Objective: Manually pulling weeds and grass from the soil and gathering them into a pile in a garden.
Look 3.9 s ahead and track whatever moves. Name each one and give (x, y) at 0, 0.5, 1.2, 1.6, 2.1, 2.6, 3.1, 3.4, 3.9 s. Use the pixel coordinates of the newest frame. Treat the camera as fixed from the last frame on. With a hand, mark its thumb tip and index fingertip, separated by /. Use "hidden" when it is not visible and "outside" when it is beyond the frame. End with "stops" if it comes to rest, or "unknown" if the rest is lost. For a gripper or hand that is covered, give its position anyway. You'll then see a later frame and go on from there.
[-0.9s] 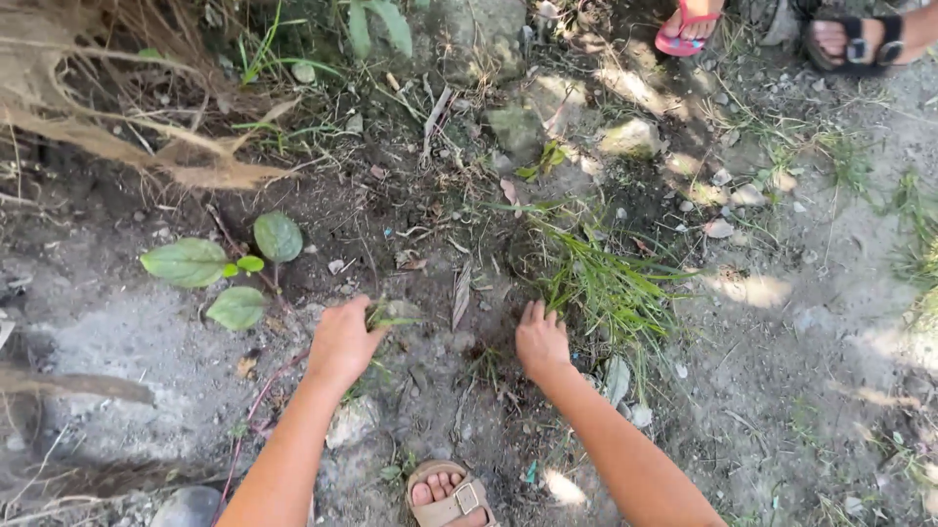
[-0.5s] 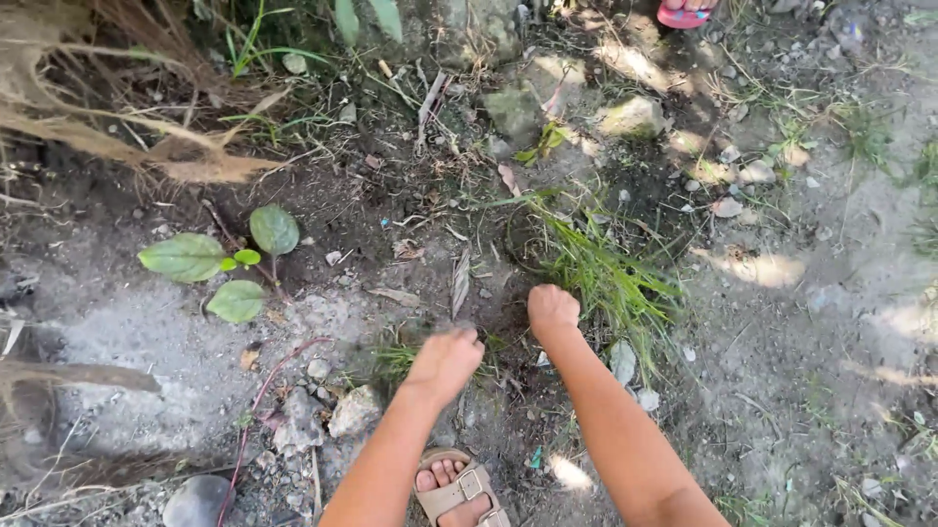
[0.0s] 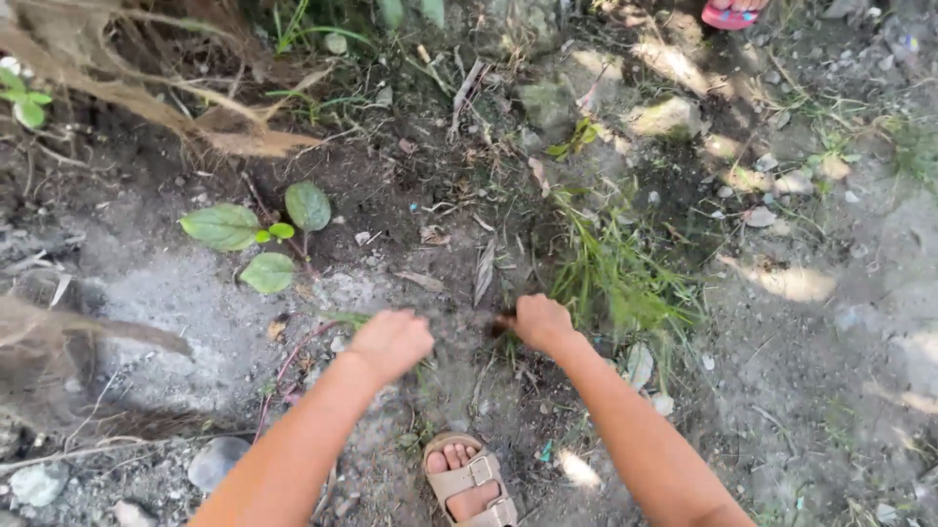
small bunch of thin grass: (366, 326) (343, 327) (321, 342) (308, 339) (328, 339) (313, 338) (323, 325) (325, 324) (307, 341)
grass tuft with soil-covered roots: (548, 307) (514, 310) (479, 324) (420, 407) (408, 399) (471, 286) (525, 246) hidden hidden
left hand: (409, 343)/(410, 355) (386, 340)/(390, 348) (365, 351)/(371, 362) (348, 359)/(354, 365) (374, 355)/(381, 364) (361, 348)/(371, 357) (372, 332)/(381, 337) (375, 329)/(386, 336) (354, 339)/(366, 342)
right hand: (524, 320)/(528, 323) (488, 334)/(482, 334) (457, 366)/(459, 358) (431, 452)/(433, 445) (424, 443)/(429, 450) (452, 318)/(456, 305) (507, 289)/(507, 290) (491, 241)/(480, 226) (506, 210)/(507, 200)

